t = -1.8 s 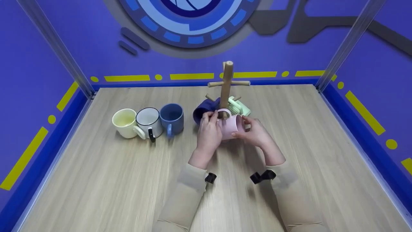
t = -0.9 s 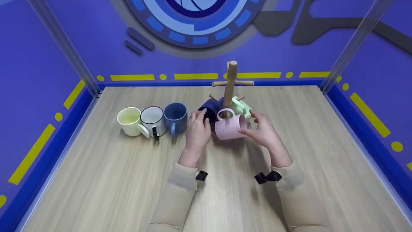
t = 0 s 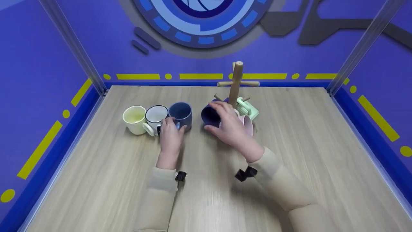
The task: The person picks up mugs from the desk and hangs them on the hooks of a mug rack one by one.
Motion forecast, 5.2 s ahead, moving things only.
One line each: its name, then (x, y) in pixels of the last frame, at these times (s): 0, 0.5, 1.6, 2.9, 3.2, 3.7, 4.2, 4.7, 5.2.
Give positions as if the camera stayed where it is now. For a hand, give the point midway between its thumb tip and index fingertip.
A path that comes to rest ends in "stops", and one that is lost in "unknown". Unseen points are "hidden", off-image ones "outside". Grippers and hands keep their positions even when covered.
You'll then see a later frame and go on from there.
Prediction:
light blue mug: (181, 116) (180, 116) (184, 127) (218, 105) (221, 104) (224, 105) stops
left hand: (183, 126) (181, 132) (179, 127) (204, 108) (208, 106) (211, 106) (211, 105) (211, 104) (215, 93)
right hand: (210, 117) (190, 118) (185, 128) (230, 99) (233, 97) (236, 97) (237, 96) (235, 101) (258, 81)

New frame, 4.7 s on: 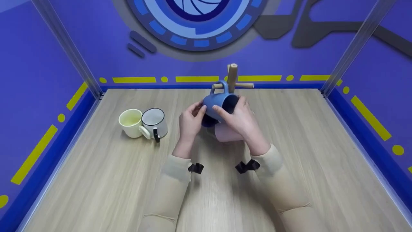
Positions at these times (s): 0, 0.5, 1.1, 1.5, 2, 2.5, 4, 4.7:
pink mug: (227, 133) (227, 133) (227, 133) (230, 131) (225, 131) (219, 130) (213, 126) (213, 126)
light blue mug: (220, 106) (220, 107) (220, 107) (220, 107) (213, 103) (212, 99) (207, 95) (207, 95)
left hand: (207, 106) (210, 95) (220, 87) (219, 86) (216, 83) (216, 78) (166, 110) (161, 135)
right hand: (230, 102) (253, 83) (250, 86) (249, 88) (245, 92) (236, 96) (227, 98) (227, 97)

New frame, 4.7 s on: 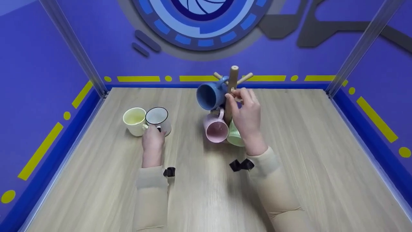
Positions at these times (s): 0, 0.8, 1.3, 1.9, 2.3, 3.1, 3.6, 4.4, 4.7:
white mug with black rim and handle: (158, 121) (166, 124) (172, 128) (184, 133) (189, 133) (226, 121) (237, 113) (233, 112) (233, 112)
left hand: (164, 134) (160, 135) (163, 131) (177, 133) (182, 131) (212, 124) (222, 124) stops
right hand: (231, 97) (187, 124) (184, 132) (189, 134) (194, 134) (238, 115) (251, 106) (248, 105) (248, 105)

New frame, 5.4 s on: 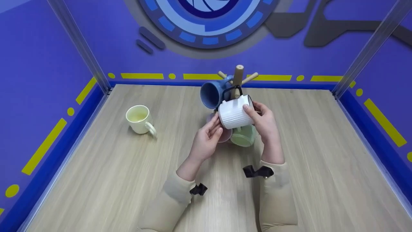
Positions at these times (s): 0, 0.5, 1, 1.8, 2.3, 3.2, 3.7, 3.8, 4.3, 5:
pink mug: (225, 133) (225, 133) (225, 133) (225, 133) (219, 136) (207, 123) hidden hidden hidden hidden
light blue mug: (214, 93) (214, 93) (214, 93) (214, 93) (215, 85) (237, 86) (244, 87) stops
white mug with black rim and handle: (236, 112) (235, 112) (240, 112) (240, 112) (237, 112) (222, 109) (216, 105) (215, 105) (215, 96) (211, 95)
wooden mug rack: (237, 86) (237, 86) (237, 86) (237, 82) (237, 84) (235, 91) (233, 93) (233, 93) (230, 92) (229, 91)
left hand: (223, 123) (220, 122) (223, 109) (244, 95) (239, 95) (222, 87) (216, 83) (217, 82) (218, 76) (210, 78)
right hand: (251, 106) (253, 106) (261, 92) (255, 75) (258, 80) (255, 92) (246, 96) (244, 97) (234, 98) (232, 97)

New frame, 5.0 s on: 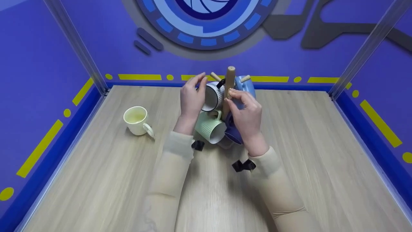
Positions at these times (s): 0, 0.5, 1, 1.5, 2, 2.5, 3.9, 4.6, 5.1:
pale yellow mug: (136, 121) (136, 121) (136, 121) (136, 119) (142, 117) (145, 120) (199, 145) (221, 129) (235, 119)
left hand: (208, 79) (164, 106) (148, 128) (154, 135) (143, 137) (139, 129) (187, 136) (200, 118) (220, 123)
right hand: (230, 99) (230, 98) (230, 98) (230, 98) (230, 98) (230, 99) (201, 141) (229, 124) (245, 114)

